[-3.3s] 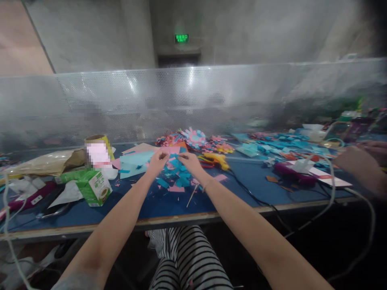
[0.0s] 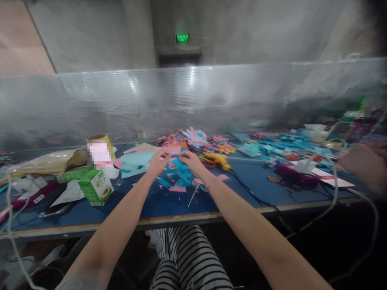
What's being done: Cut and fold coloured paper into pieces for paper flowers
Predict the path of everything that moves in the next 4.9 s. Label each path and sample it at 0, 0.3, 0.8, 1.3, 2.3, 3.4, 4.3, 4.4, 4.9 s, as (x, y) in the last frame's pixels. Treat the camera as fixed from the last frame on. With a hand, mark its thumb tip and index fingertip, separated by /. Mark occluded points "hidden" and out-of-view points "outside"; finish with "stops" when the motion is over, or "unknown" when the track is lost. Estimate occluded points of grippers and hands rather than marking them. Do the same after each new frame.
blue paper flower ring: (175, 162) (176, 162) (177, 162) (175, 163) (175, 163) (175, 164) (181, 164) stops
left hand: (171, 155)/(171, 156) (172, 155)/(171, 157) (174, 159)/(173, 158) (172, 159)/(173, 159) (174, 161)/(173, 155) (170, 153)/(168, 150) (161, 148)/(174, 152) (162, 149)/(175, 153) (158, 146)/(176, 154)
right hand: (179, 158)/(179, 158) (179, 158)/(180, 157) (178, 158)/(178, 157) (177, 160)/(178, 159) (177, 161)/(179, 160) (179, 159)/(181, 158) (179, 156)/(179, 156) (179, 157)/(180, 158) (185, 153)/(184, 156)

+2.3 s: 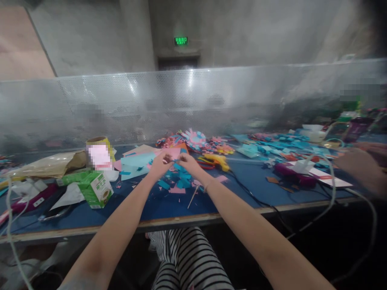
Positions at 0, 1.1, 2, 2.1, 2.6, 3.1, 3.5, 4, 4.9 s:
blue paper flower ring: (175, 165) (175, 166) (180, 166) (179, 168) (182, 167) (182, 168) (181, 168) (182, 170) (177, 168)
left hand: (173, 163)/(172, 157) (169, 155)/(168, 152) (161, 150)/(173, 154) (162, 151)/(175, 155) (158, 148)/(175, 155) (160, 150)/(178, 159) (157, 148)/(175, 156) (161, 150)/(177, 159) (175, 162)/(176, 162)
right hand: (177, 162)/(179, 162) (179, 160)/(180, 160) (178, 158)/(179, 158) (179, 158)/(179, 160) (184, 155)/(184, 157) (181, 156)/(181, 158) (181, 157)/(181, 159) (181, 159)/(181, 163) (177, 160)/(177, 166)

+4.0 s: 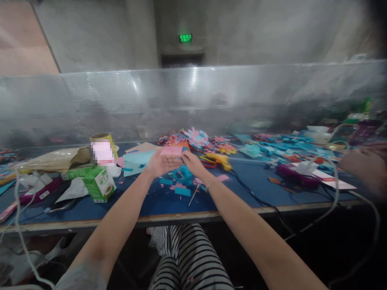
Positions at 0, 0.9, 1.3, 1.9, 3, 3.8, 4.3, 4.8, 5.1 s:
blue paper flower ring: (184, 168) (178, 166) (179, 165) (179, 161) (177, 161) (180, 165) stops
left hand: (163, 147)/(179, 157) (177, 160)/(177, 160) (175, 159)/(175, 160) (175, 161)/(171, 161) (173, 158)/(170, 156) (176, 159)/(175, 157) stops
right hand: (183, 157)/(183, 160) (179, 158)/(179, 163) (180, 158)/(181, 162) (185, 154)/(183, 158) (182, 155)/(181, 157) (179, 165)/(179, 162) (178, 168)/(181, 169) (191, 149)/(190, 149) (191, 150)/(194, 153)

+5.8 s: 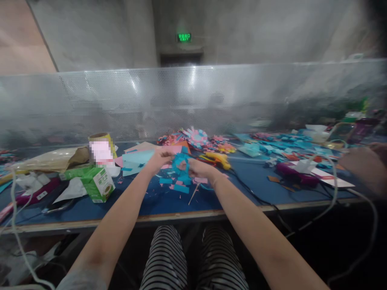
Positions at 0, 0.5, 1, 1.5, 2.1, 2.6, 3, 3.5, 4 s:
blue paper flower ring: (181, 164) (180, 158) (182, 160) (182, 162) (173, 152) (172, 149) (170, 148) (172, 151) (168, 150)
left hand: (176, 158)/(175, 156) (174, 155)/(172, 153) (177, 156)/(173, 154) (176, 157)/(174, 155) (167, 150)/(163, 148) (165, 150)/(160, 148) (163, 153)/(158, 152) (166, 152)/(161, 151) (162, 151)/(157, 150)
right hand: (180, 169)/(185, 169) (186, 151)/(188, 153) (180, 158)/(183, 160) (180, 163)/(186, 164) (179, 165)/(180, 163) (183, 155)/(185, 159) (190, 147)/(189, 150) (197, 144)/(195, 149) (217, 161)/(209, 155)

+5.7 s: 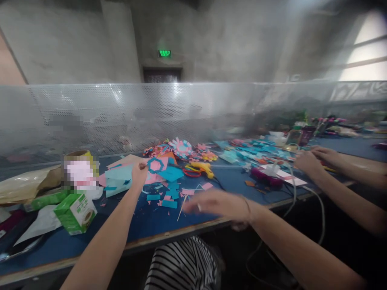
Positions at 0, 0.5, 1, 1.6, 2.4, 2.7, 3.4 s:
blue paper flower ring: (155, 165) (154, 168) (158, 170) (158, 173) (159, 174) (159, 174) (155, 178)
left hand: (148, 167)/(146, 166) (147, 168)/(143, 167) (151, 168)/(151, 164) (153, 167)/(153, 167) stops

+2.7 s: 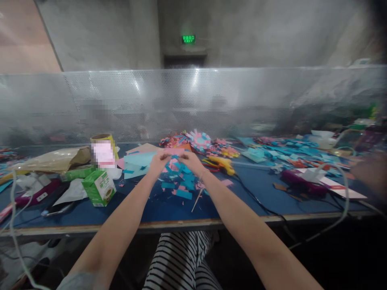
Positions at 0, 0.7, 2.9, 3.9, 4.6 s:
blue paper flower ring: (174, 162) (170, 165) (165, 153) (163, 154) hidden
red and yellow scissors: (211, 166) (211, 166) (211, 166) (197, 147) (194, 146)
yellow glue gun: (224, 164) (224, 164) hidden (245, 165) (245, 165)
left hand: (172, 157)/(172, 155) (171, 156)/(171, 153) (164, 154)/(159, 153) (160, 151)/(160, 150) (166, 156)/(163, 151)
right hand: (177, 159)/(179, 161) (174, 166)/(168, 155) unknown

